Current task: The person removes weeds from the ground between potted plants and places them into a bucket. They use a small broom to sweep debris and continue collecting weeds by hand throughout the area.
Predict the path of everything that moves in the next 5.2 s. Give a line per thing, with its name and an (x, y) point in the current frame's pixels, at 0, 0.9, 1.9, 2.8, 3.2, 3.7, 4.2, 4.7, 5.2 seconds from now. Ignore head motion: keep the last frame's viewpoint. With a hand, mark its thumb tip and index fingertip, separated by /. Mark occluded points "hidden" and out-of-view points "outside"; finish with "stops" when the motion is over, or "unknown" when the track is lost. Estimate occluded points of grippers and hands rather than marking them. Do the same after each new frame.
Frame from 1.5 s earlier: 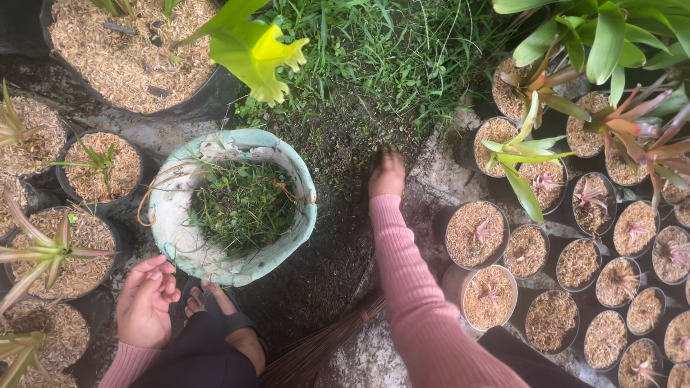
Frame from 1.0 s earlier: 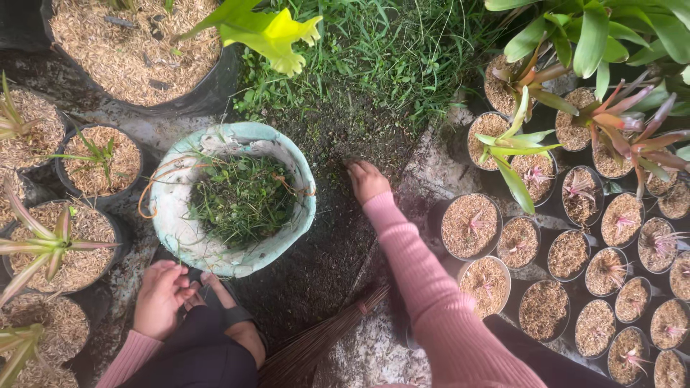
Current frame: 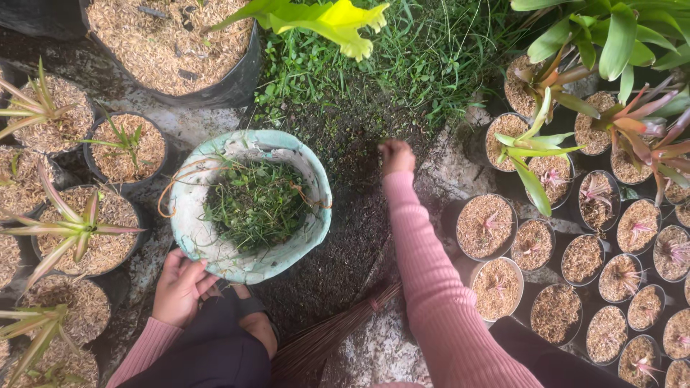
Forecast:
pale turquoise bucket of weeds: (250, 206) (249, 207) (242, 215) (243, 220) (242, 217) (241, 218) (242, 218) (241, 220) (240, 229)
small handful of green weeds: hidden (362, 163) (329, 127) (331, 118) (332, 114) (325, 108) (327, 125) (324, 110) (330, 164)
left hand: (200, 262)/(194, 250) (198, 264)/(194, 251) (191, 272)/(190, 259) (190, 274)/(188, 260) (189, 275)/(189, 261) (189, 275)/(190, 261) (190, 278)/(191, 264) (189, 278)/(190, 264) (191, 287)/(189, 274)
right hand: (380, 147)/(382, 144) (359, 169)/(368, 164) (328, 132)/(333, 131) (299, 141)/(307, 133) (332, 125)/(337, 119) (323, 116)/(324, 111) (326, 131)/(330, 122) (323, 117)/(328, 115) (332, 169)/(331, 163)

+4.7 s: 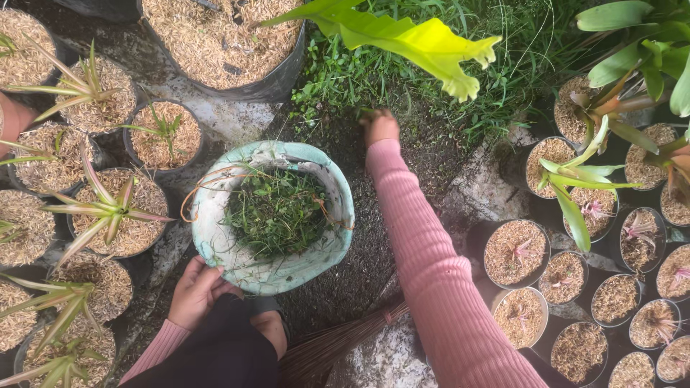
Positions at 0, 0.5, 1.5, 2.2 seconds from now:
pale turquoise bucket of weeds: (273, 217) (269, 224) (266, 234) (267, 231)
small handful of green weeds: (367, 113) (366, 170) stops
left hand: (217, 268)/(219, 254) (216, 276)/(216, 262) (216, 289)/(216, 277) (216, 287)/(218, 273)
right hand: (365, 121)/(369, 119) (368, 175)/(367, 169) (368, 174)/(370, 170) (362, 178)/(371, 169)

